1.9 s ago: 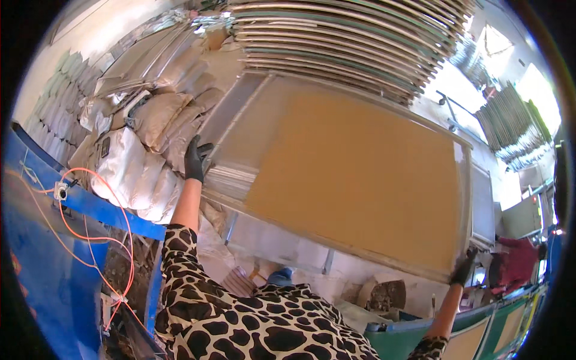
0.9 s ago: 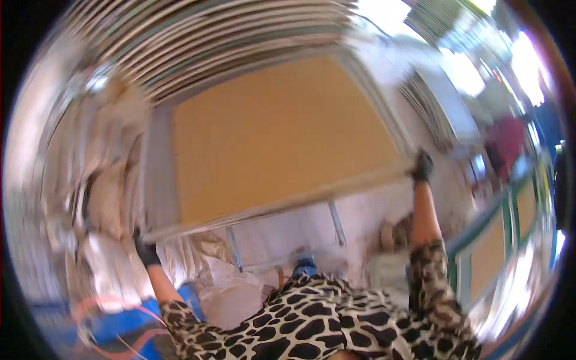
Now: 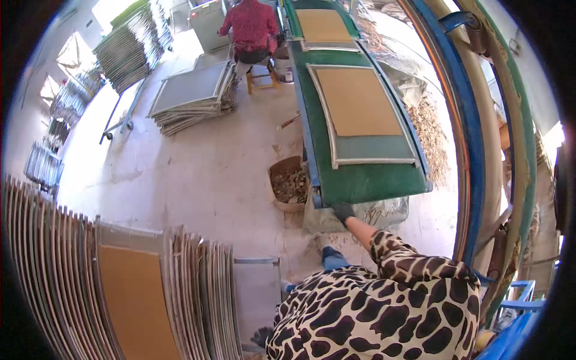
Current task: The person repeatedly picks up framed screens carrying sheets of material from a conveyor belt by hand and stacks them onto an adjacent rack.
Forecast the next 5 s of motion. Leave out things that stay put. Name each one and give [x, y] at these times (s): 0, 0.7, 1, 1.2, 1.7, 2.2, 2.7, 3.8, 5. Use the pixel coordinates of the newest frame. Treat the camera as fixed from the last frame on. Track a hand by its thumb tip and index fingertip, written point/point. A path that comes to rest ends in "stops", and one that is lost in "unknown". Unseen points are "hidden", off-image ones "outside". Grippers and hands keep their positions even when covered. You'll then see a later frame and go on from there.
metal-framed screen with tan sheet: [360, 110] [360, 110] [365, 118] [350, 115] [308, 145] [285, 163] [240, 145] [141, 339] [141, 303]
left hand: [251, 319]/[256, 316] [287, 250]/[290, 249] [303, 241]/[306, 240] [327, 236]/[330, 237] [270, 249]/[274, 249] [201, 271]/[201, 268] [176, 280]/[176, 271] outside outside
right hand: [334, 207]/[335, 205] [382, 191]/[374, 192] [381, 198]/[373, 200] [352, 199]/[343, 201] [293, 179]/[287, 183] [368, 167]/[367, 161] [373, 75]/[368, 80] [139, 204]/[142, 196] [156, 216]/[153, 206]

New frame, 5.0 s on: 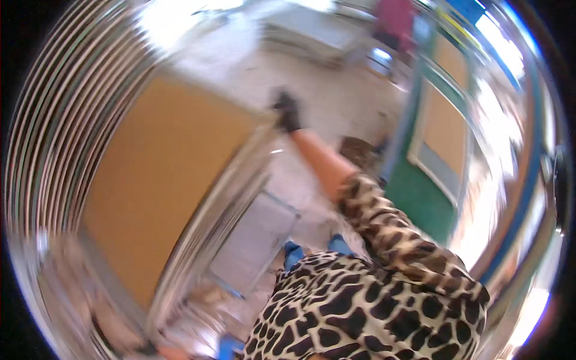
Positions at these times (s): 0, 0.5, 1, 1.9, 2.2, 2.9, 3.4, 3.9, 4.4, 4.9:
metal-framed screen with tan sheet: [167, 184] [185, 159] [185, 159] [185, 159] [185, 159] [185, 159] [185, 159] [185, 159] hidden hidden
metal-framed screen with tan sheet: [443, 137] [443, 137] [443, 137] [425, 151] [436, 135] [403, 149] [416, 138] [395, 103] [228, 153] [159, 192]
left hand: [166, 311]/[164, 306] [283, 220]/[282, 219] [351, 173]/[351, 169] [359, 157]/[359, 153] [349, 181]/[348, 186] [329, 178]/[333, 185] [320, 145]/[316, 144] [290, 152]/[282, 140] [146, 309]/[140, 296] [115, 310]/[112, 303]
right hand: [266, 104]/[267, 93] [386, 214]/[384, 211] [409, 217]/[407, 215] [417, 232]/[412, 230] [401, 221]/[391, 218] [412, 163]/[409, 160] [454, 188]/[452, 188] [491, 121]/[485, 120] [390, 50]/[380, 46] [286, 49]/[286, 52]

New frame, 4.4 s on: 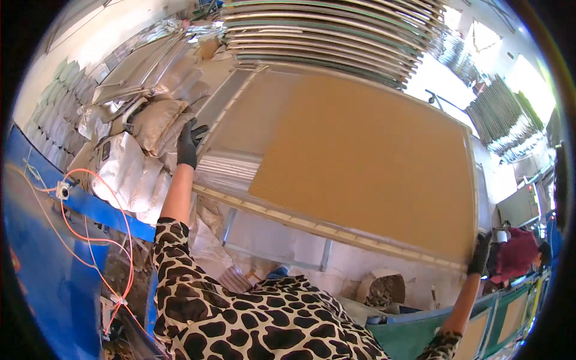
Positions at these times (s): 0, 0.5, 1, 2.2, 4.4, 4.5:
metal-framed screen with tan sheet: [347, 157] [285, 114] [313, 111] [353, 135] stops
green-framed screen with tan sheet: [472, 336] [472, 336] [472, 336] [472, 336] [432, 242] [424, 220]
left hand: [190, 124]/[199, 119] [170, 102]/[175, 100] [157, 135]/[161, 133] [348, 286]/[345, 289] [372, 172]/[370, 162] [334, 150]/[333, 138]
right hand: [487, 239]/[485, 233] [439, 162]/[437, 167] [425, 185]/[423, 186] outside [473, 358]/[480, 358] [486, 335]/[491, 334]

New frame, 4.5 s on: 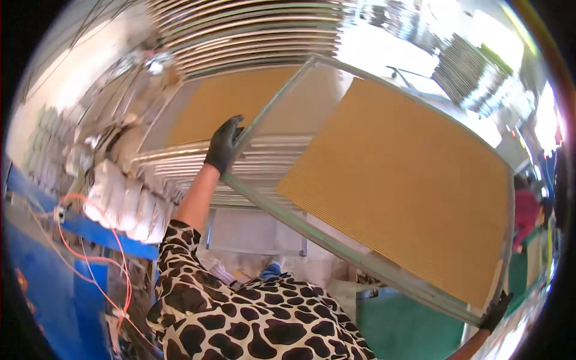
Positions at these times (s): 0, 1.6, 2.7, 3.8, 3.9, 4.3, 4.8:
green-framed screen with tan sheet: [387, 180] [253, 104] [276, 94] stops
metal-framed screen with creased tan sheet: [503, 237] [503, 237] [503, 237] [422, 330] [427, 324] [432, 294] [409, 260]
left hand: [236, 128]/[238, 118] [130, 148]/[132, 148] [238, 217]/[242, 219] [327, 283]/[324, 285] [334, 294]/[331, 297] [341, 304]/[341, 306] [324, 182]/[325, 183]
right hand: [501, 296]/[507, 293] [377, 135]/[374, 135] [366, 202]/[372, 196] [363, 352]/[360, 347] [363, 340]/[367, 332] [380, 270]/[375, 259] [390, 330]/[386, 333]

